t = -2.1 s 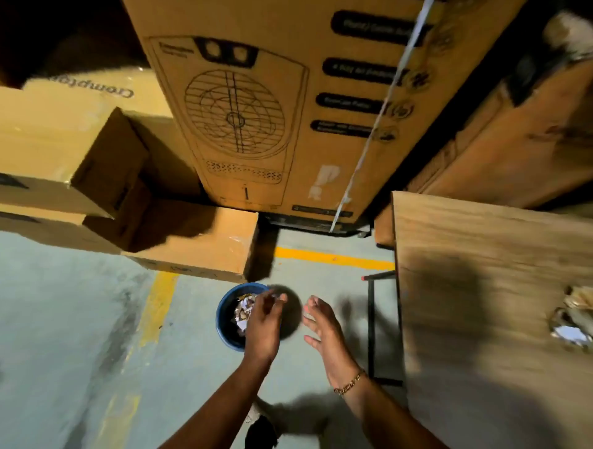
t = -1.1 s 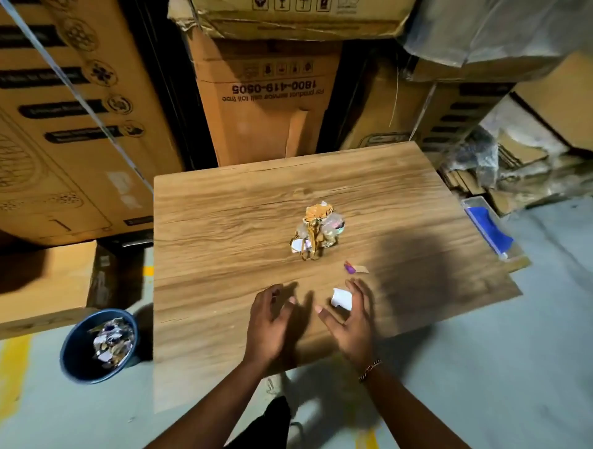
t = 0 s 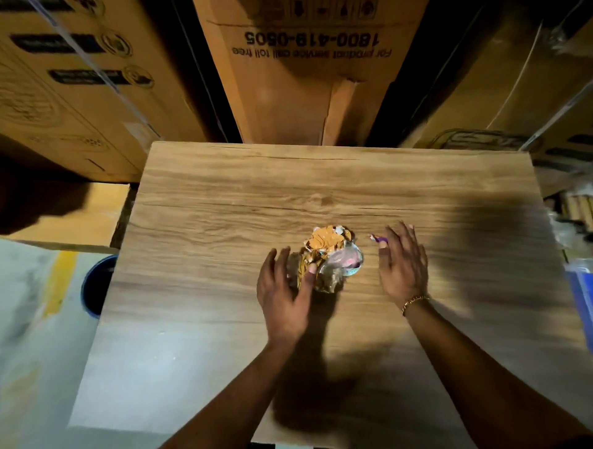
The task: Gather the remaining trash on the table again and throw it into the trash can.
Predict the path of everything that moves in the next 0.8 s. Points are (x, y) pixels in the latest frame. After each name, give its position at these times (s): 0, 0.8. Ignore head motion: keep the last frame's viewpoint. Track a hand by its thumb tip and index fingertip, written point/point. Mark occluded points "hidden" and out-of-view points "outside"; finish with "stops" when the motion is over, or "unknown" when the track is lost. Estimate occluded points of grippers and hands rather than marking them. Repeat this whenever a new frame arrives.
pile of crumpled paper and wrapper scraps: (324, 256) (305, 252)
right hand: (385, 247)/(386, 231) (309, 250)/(304, 242)

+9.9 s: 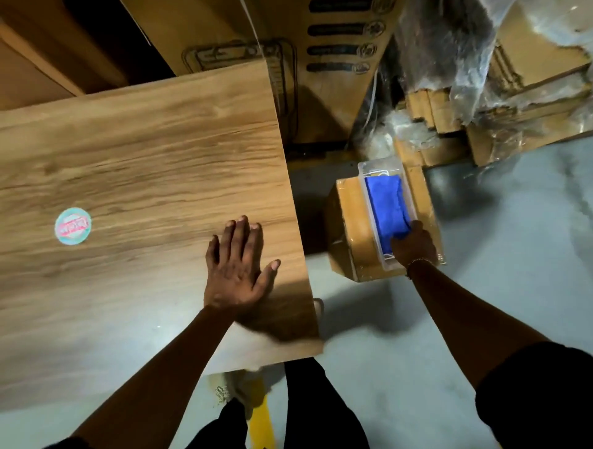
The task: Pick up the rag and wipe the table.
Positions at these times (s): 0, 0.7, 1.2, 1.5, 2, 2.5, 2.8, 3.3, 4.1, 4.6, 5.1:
blue rag: (388, 211) (389, 203) (322, 237) (208, 311) outside outside outside outside outside outside outside
left hand: (271, 261)/(253, 225) (273, 262)/(254, 227) (337, 292)/(322, 242) (152, 335)/(183, 310) outside outside outside outside outside outside outside
right hand: (391, 234)/(405, 228) (395, 226)/(403, 215) (351, 239)/(339, 238) (223, 291)/(248, 290) outside outside outside outside outside (8, 209)/(47, 177) (18, 207)/(48, 174)

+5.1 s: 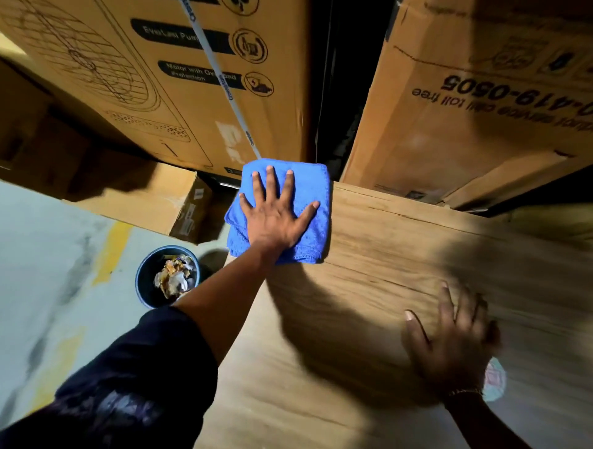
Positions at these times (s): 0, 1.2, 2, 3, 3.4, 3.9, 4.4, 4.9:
blue rag: (280, 211) outside (266, 348) (291, 274) (235, 411) (264, 435) (317, 257) (334, 215)
left hand: (314, 202)/(286, 174) outside/(205, 403) (304, 346)/(276, 300) (330, 271)/(303, 232) (274, 399)/(241, 353) (309, 426)/(273, 375) (357, 256)/(331, 217) (375, 215)/(349, 183)
right hand: (414, 316)/(448, 289) (441, 334)/(470, 304) (444, 334)/(472, 302) (442, 335)/(470, 303) (442, 341)/(469, 305) (451, 343)/(479, 310) stops

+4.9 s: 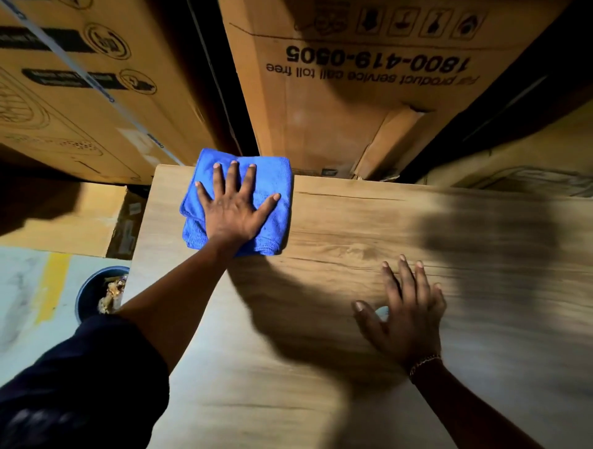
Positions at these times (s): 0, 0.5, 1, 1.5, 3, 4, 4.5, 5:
blue rag: (237, 202) (218, 358) outside (258, 287) outside (331, 219) (328, 261) outside
left hand: (275, 194)/(250, 168) (257, 346)/(225, 305) outside/(216, 432) (296, 283)/(269, 243) outside/(259, 430) (374, 214)/(342, 182) (370, 258)/(340, 223) outside/(302, 401)
right hand: (360, 305)/(386, 269) (359, 305)/(384, 268) (374, 312)/(392, 273) (377, 309)/(395, 270) (403, 307)/(422, 270) (405, 304)/(422, 269) (406, 306)/(421, 270) (437, 313)/(456, 273)

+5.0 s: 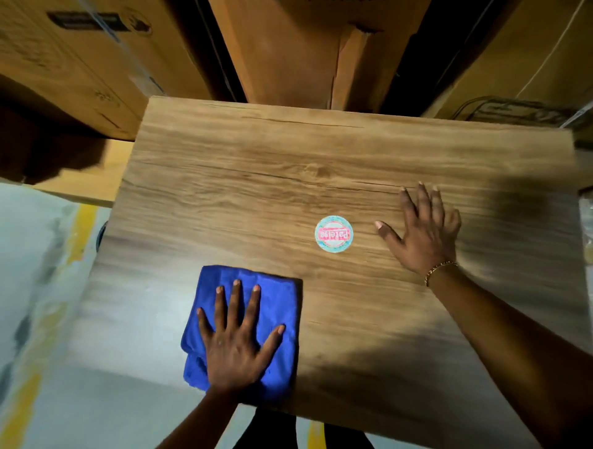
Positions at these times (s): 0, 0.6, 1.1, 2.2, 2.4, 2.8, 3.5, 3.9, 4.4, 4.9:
blue rag: (242, 331) (268, 290) (317, 170) (305, 310) (301, 347) (301, 348) (339, 169) (349, 124) (324, 230) (319, 390)
left hand: (281, 328)/(255, 290) (308, 288)/(283, 251) (355, 169)/(334, 139) (342, 312)/(321, 270) (329, 336)/(317, 297) (273, 277)/(271, 261) (260, 229)/(244, 198) (259, 229)/(243, 198) (259, 230)/(242, 200) (302, 220)/(290, 189)
right hand: (378, 221)/(404, 192) (381, 221)/(407, 189) (381, 223)/(408, 192) (388, 221)/(404, 195) (371, 256)/(387, 224) (297, 361)/(313, 325) (316, 175)/(342, 150) (329, 123)/(355, 107) (301, 242)/(327, 209) (298, 409)/(324, 367)

